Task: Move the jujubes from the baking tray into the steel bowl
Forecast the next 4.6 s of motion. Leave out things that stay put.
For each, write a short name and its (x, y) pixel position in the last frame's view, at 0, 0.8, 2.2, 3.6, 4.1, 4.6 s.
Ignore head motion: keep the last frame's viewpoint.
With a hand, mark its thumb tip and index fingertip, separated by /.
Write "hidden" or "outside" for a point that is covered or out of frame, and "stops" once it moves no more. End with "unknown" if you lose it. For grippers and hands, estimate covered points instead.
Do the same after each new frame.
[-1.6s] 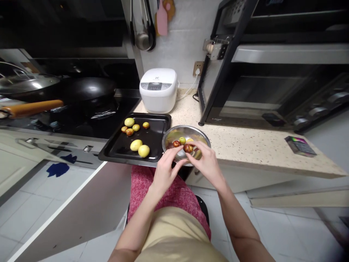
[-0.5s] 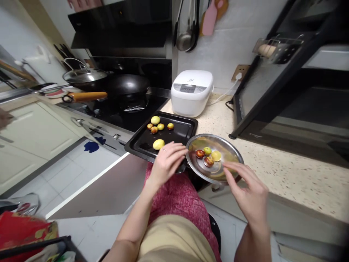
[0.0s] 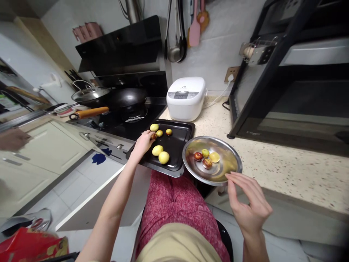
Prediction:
yellow-brown jujube: (153, 136) (201, 172) (215, 167) stops
small green-brown jujube: (168, 132) (168, 132) (168, 132) (176, 132) (196, 158) (198, 161)
left hand: (154, 140)/(156, 136) (199, 182)/(206, 169) (203, 184)/(210, 178) (178, 137)/(179, 132) (195, 165)/(199, 158) (197, 162)/(200, 158)
right hand: (228, 181)/(225, 180) (207, 181)/(208, 170) (217, 167)/(210, 163) (218, 184)/(215, 181) stops

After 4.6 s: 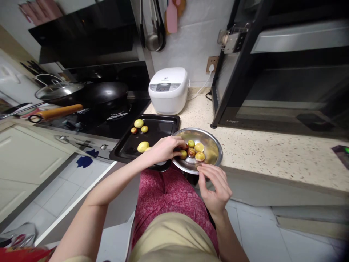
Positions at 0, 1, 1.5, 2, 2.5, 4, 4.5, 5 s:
yellow-green jujube: (145, 129) (147, 132) (172, 140) (188, 157) stops
red and yellow jujube: (134, 130) (134, 130) (134, 130) (134, 130) (134, 130) (134, 130) (141, 131) (194, 161)
left hand: (182, 154)/(186, 150) (149, 136)/(151, 132) (175, 145)/(178, 138) (186, 162)/(194, 159) (187, 163)/(193, 164) (136, 133)/(137, 131) (146, 134)/(146, 129) (198, 167)/(201, 162)

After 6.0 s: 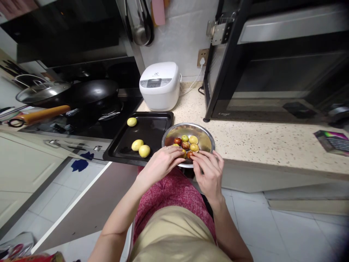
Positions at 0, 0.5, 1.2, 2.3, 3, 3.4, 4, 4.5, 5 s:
large yellow fruit: (145, 151) (145, 151) (148, 150) (179, 142) stops
large yellow fruit: (137, 145) (137, 145) (137, 145) (137, 145) (137, 145) (137, 145) (139, 144) (155, 148) (187, 160)
left hand: (186, 160)/(188, 155) (149, 152)/(145, 139) (151, 154)/(151, 144) (183, 145)/(185, 137) (184, 147)/(183, 137) (179, 147)/(179, 135) (141, 147)/(140, 139) (159, 154)/(156, 144) (185, 169)/(187, 156)
right hand: (194, 161)/(189, 157) (196, 163)/(190, 160) (195, 163)/(188, 162) (197, 164)/(189, 161) (197, 164)/(189, 162) (197, 164)/(189, 162) (196, 163)/(189, 161) (192, 165)/(184, 162) (186, 166)/(193, 154)

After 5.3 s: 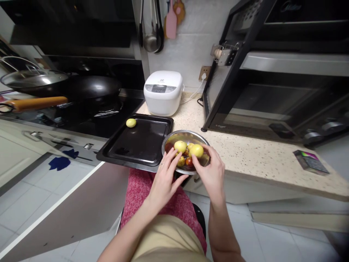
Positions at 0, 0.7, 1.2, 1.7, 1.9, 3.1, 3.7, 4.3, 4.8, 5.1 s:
large yellow fruit: (196, 151) (191, 145) stops
large yellow-green fruit: (131, 123) (131, 123) (131, 123) (133, 122) (133, 122) (186, 161) (191, 155) stops
left hand: (186, 175)/(184, 153) (185, 173)/(182, 151) (173, 169)/(173, 145) (133, 127)/(134, 118) (133, 127)/(135, 120) (186, 171)/(189, 157) (190, 180)/(187, 150) (187, 175)/(187, 151) stops
right hand: (195, 154)/(199, 147) (190, 146)/(193, 138) (195, 149)/(198, 138) (196, 164)/(193, 156) (196, 166)/(192, 158) (186, 169)/(193, 158) (188, 157)/(192, 149) stops

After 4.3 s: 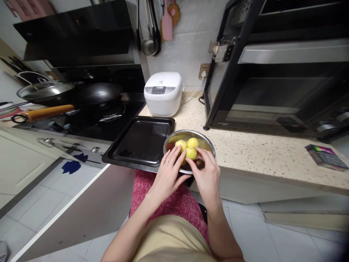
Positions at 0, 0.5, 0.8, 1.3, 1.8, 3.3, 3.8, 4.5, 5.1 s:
left hand: (190, 175)/(188, 150) (189, 175)/(187, 150) (189, 174)/(188, 149) (187, 174)/(187, 149) (183, 174)/(187, 151) (192, 153)/(195, 141) (193, 156)/(196, 142) (188, 155)/(192, 137) (179, 157)/(180, 141)
right hand: (190, 156)/(193, 148) (191, 158)/(193, 150) (191, 157)/(193, 150) (191, 157)/(192, 150) (191, 155)/(192, 150) (191, 163)/(187, 161) (192, 169)/(184, 164) (198, 167)/(193, 161) (197, 166)/(193, 158)

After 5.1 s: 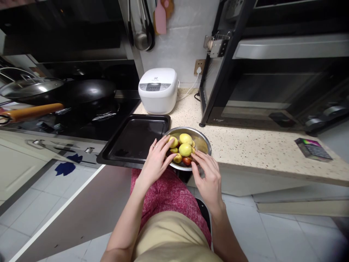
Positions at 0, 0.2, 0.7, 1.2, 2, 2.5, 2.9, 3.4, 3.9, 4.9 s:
left hand: (176, 155)/(176, 139) (178, 157)/(181, 141) (178, 158)/(179, 139) (180, 161)/(181, 142) (178, 162)/(178, 142) (179, 160)/(180, 140) (181, 163)/(182, 142) unknown
right hand: (193, 163)/(189, 155) (193, 162)/(190, 154) (193, 162)/(190, 153) (192, 163)/(191, 151) (193, 163)/(192, 152) (187, 161)/(188, 146) (187, 162)/(188, 148) (188, 161)/(189, 148) (191, 160)/(191, 147) (198, 148)/(201, 152)

